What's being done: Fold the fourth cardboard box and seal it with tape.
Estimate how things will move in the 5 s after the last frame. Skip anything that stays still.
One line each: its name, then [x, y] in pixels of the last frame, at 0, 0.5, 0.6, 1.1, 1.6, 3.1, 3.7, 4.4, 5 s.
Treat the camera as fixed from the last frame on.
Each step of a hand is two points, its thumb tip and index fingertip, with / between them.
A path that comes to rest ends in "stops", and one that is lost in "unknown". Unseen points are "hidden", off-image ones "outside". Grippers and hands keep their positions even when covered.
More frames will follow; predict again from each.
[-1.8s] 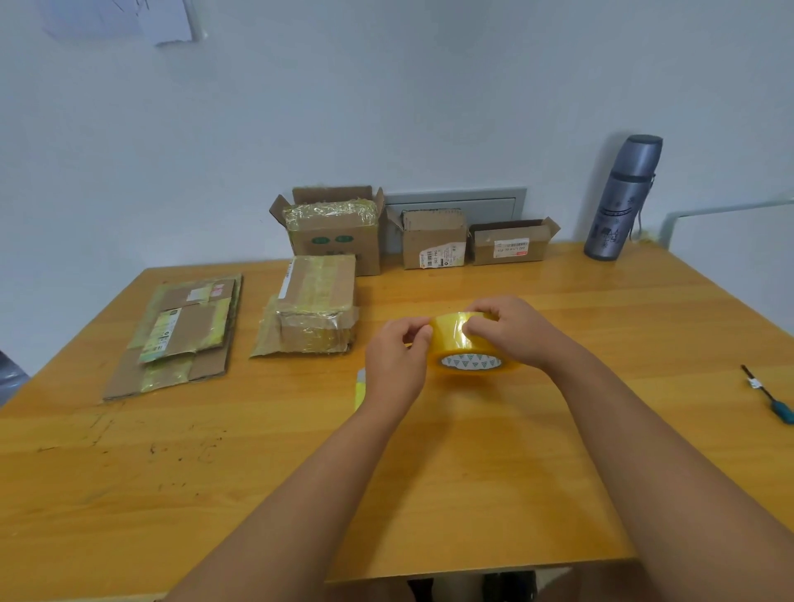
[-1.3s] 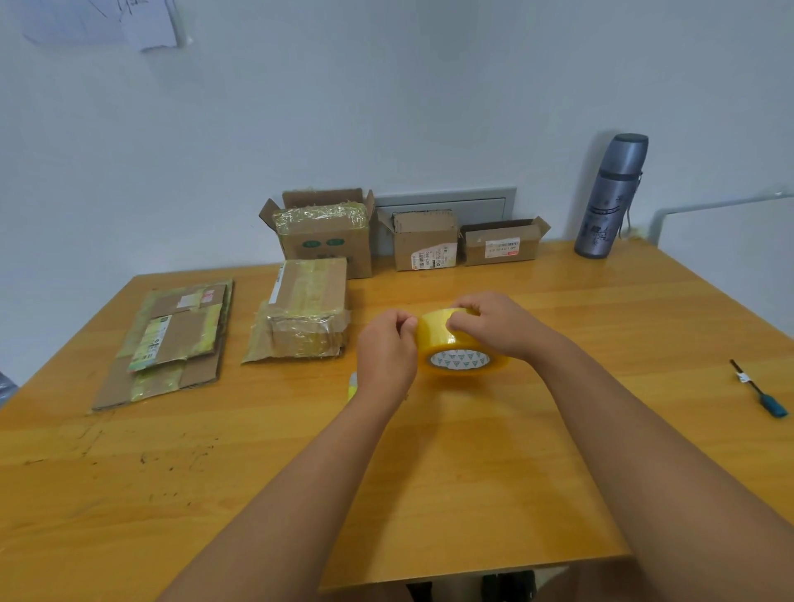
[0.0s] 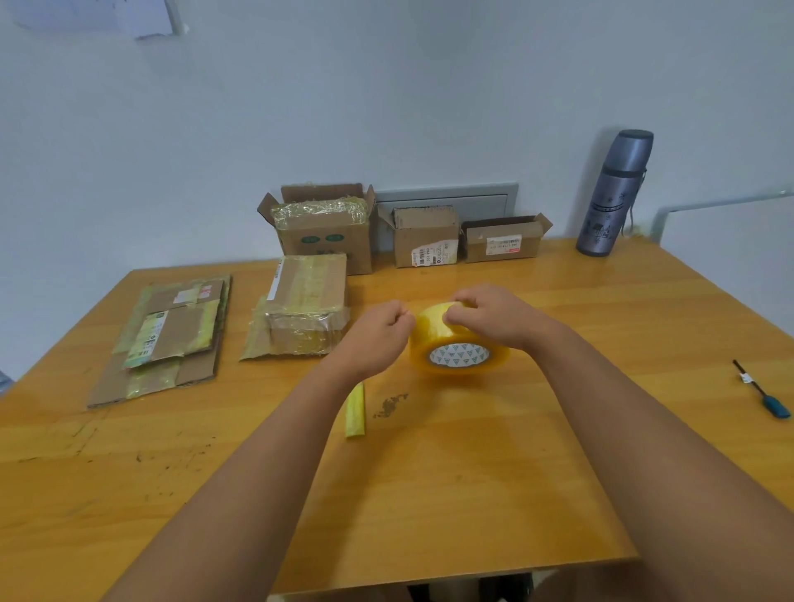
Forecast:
yellow packing tape roll: [458, 338] [474, 335] [511, 346] [520, 334] [513, 335] [506, 321] stops
small taped cardboard box: [306, 305] [306, 305] [306, 305] [306, 305] [306, 305] [291, 311] [294, 314] [297, 314] [302, 313]
left hand: [414, 313]/[406, 330] [399, 313]/[395, 319] [393, 308]/[388, 310] [393, 350]/[398, 339] [389, 329]/[384, 336] [272, 321]/[263, 331] [289, 331]/[277, 323] [286, 338]/[274, 316] [265, 344]/[267, 332]
right hand: [438, 315]/[446, 328] [445, 292]/[472, 311] [452, 298]/[485, 307] [468, 308]/[487, 290] [456, 287]/[466, 275] [331, 325]/[330, 320] [315, 335]/[324, 316] [326, 333]/[321, 309] [351, 326]/[347, 326]

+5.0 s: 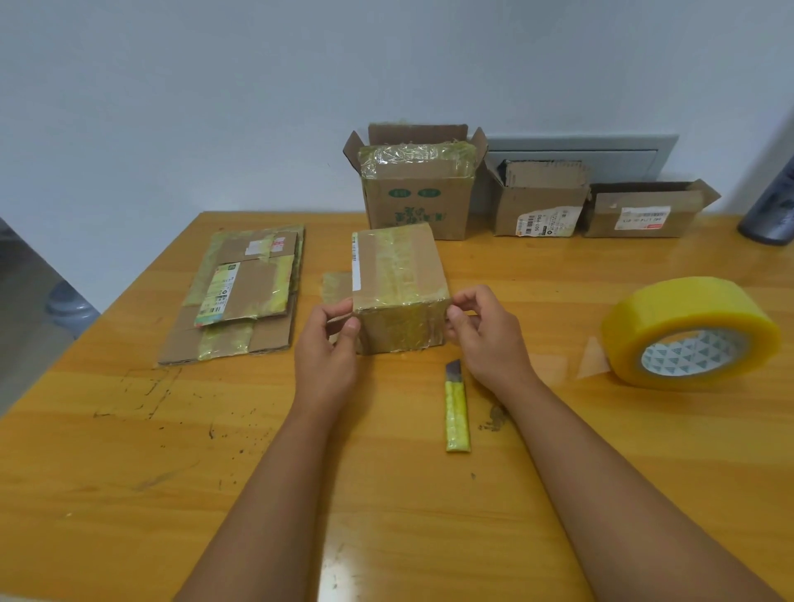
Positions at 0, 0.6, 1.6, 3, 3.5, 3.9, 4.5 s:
small taped cardboard box: [398, 287] [385, 288] [393, 285] [402, 277] [409, 273] [363, 258] [371, 263]
left hand: [351, 319]/[355, 306] [328, 307]/[334, 307] [343, 308]/[344, 306] [319, 287]/[329, 293] [352, 270]/[337, 260] [332, 265]/[273, 256] [358, 285]/[312, 259]
right hand: [453, 308]/[452, 309] [414, 312]/[430, 331] [426, 307]/[444, 329] [495, 245]/[510, 229] [463, 271]/[469, 274] [386, 330]/[390, 287] [418, 287]/[422, 267]

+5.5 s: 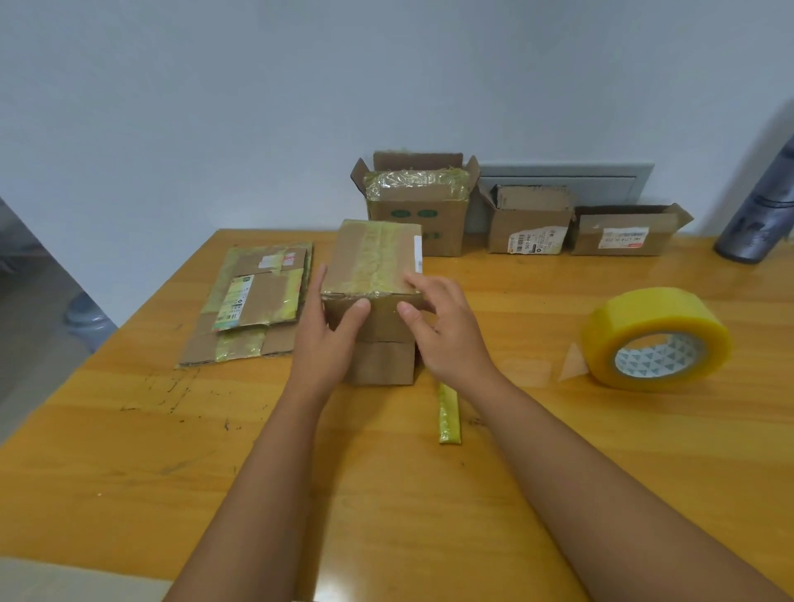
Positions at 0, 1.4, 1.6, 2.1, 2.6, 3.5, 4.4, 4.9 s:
yellow packing tape roll: [655, 339] [655, 339] [655, 339] [655, 339] [646, 345] [589, 314] [519, 258] [537, 286]
small taped cardboard box: [373, 283] [348, 337] [350, 343] [389, 325] [420, 326] [416, 322] stops
left hand: [365, 298]/[325, 261] [337, 357]/[317, 327] [346, 367]/[324, 337] [383, 351]/[373, 318] [412, 347]/[413, 320] [424, 334]/[420, 316] [454, 333]/[463, 337] [353, 301]/[354, 316]
right hand: [402, 303]/[404, 265] [370, 337]/[382, 354] [376, 340]/[393, 311] [494, 323]/[497, 312] [608, 316]/[641, 283] [515, 315]/[551, 265] [495, 207]/[526, 201] [496, 282]/[512, 231]

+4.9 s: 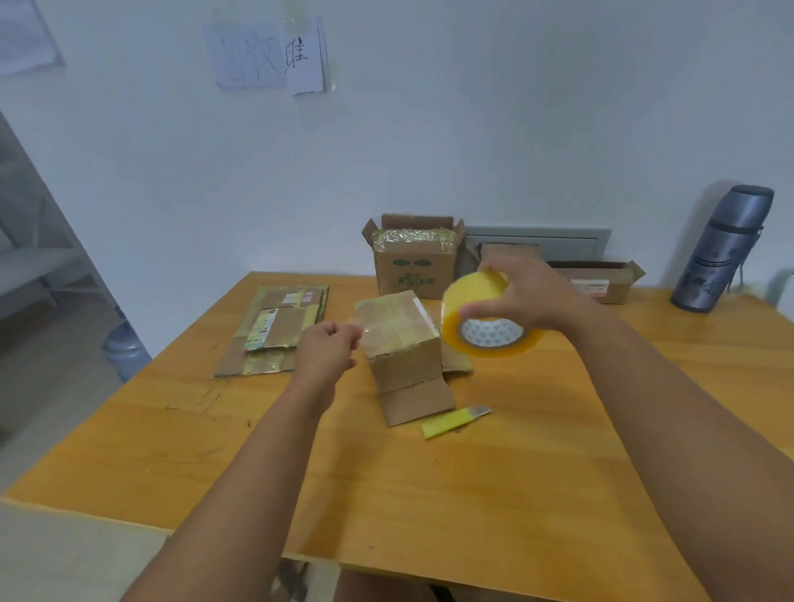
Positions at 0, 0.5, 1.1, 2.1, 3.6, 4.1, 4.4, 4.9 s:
yellow packing tape roll: [491, 315] [481, 318] [477, 339] [479, 361] [539, 370] stops
small taped cardboard box: [401, 343] [401, 343] [399, 340] [404, 340] [396, 332] [401, 326] stops
yellow utility knife: [455, 421] [455, 421] [455, 421] [455, 421] [450, 422] [446, 287] [434, 321] [438, 321]
left hand: [355, 324]/[355, 336] [368, 349]/[370, 368] [359, 340]/[356, 362] [414, 364]/[417, 342] [414, 352]/[419, 331] stops
right hand: [458, 311]/[474, 275] [452, 317]/[459, 284] [441, 330]/[450, 304] [447, 337]/[465, 312] [475, 413]/[471, 414] [436, 301]/[434, 266] [444, 303]/[436, 302] [435, 318]/[439, 315]

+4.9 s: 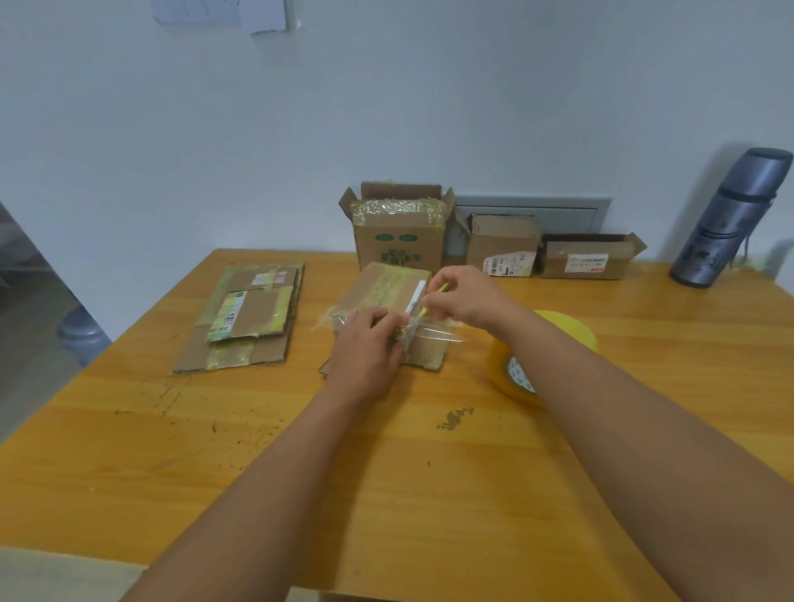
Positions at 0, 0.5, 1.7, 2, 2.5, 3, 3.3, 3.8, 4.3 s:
small taped cardboard box: [383, 310] [383, 313] [383, 314] [381, 313] [369, 314] [368, 313] [365, 315] [369, 319] [376, 322]
yellow utility knife: [428, 305] [432, 302] [461, 452] [455, 448] stops
left hand: [399, 340]/[404, 320] [399, 341]/[403, 318] [398, 341]/[404, 320] [399, 339]/[404, 317] [404, 349]/[391, 321] [367, 335]/[360, 320] [356, 338]/[331, 307] [362, 328]/[335, 326] [363, 338]/[342, 335]
right hand: [424, 302]/[428, 299] [426, 297]/[428, 294] [439, 427]/[440, 411] [506, 315]/[512, 312] [409, 320]/[404, 316] [388, 354]/[402, 302] [382, 351]/[409, 302] [394, 331]/[404, 333] [391, 335]/[417, 336]

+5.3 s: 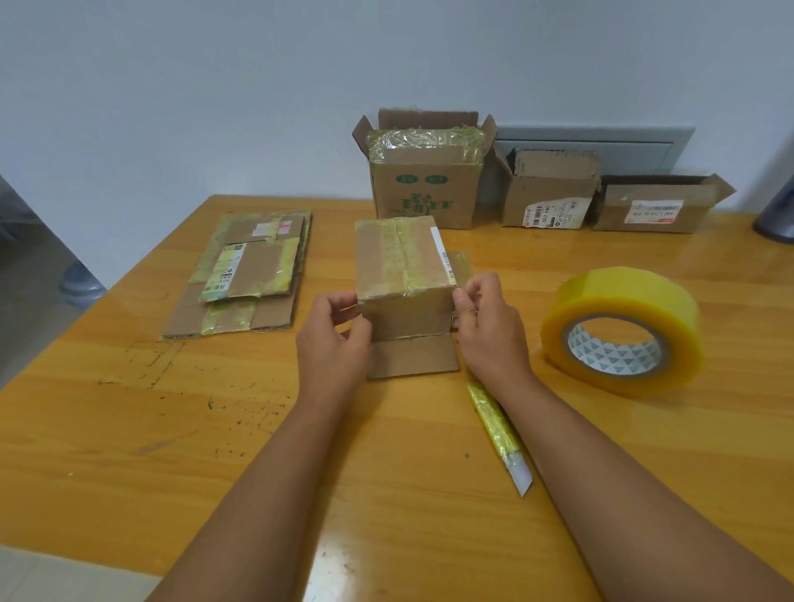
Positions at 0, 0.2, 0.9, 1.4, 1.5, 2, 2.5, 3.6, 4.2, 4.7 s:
small taped cardboard box: [404, 281] [404, 281] [405, 281] [407, 280] [406, 281] [401, 281] [401, 280] [407, 232] [408, 218] [395, 233]
left hand: [360, 317]/[361, 296] [366, 310]/[361, 305] [357, 310]/[362, 316] [368, 320]/[371, 318] [371, 314]/[363, 317] [364, 307]/[358, 319] [354, 302]/[344, 322] [367, 283]/[356, 266] [353, 285]/[355, 257] [357, 297]/[348, 256]
right hand: [458, 289]/[464, 296] [458, 289]/[452, 298] [455, 293]/[457, 306] [457, 291]/[458, 302] [457, 292]/[457, 304] [448, 297]/[452, 311] [443, 293]/[455, 310] [458, 264]/[456, 286] [458, 271]/[456, 277] [458, 271]/[431, 260]

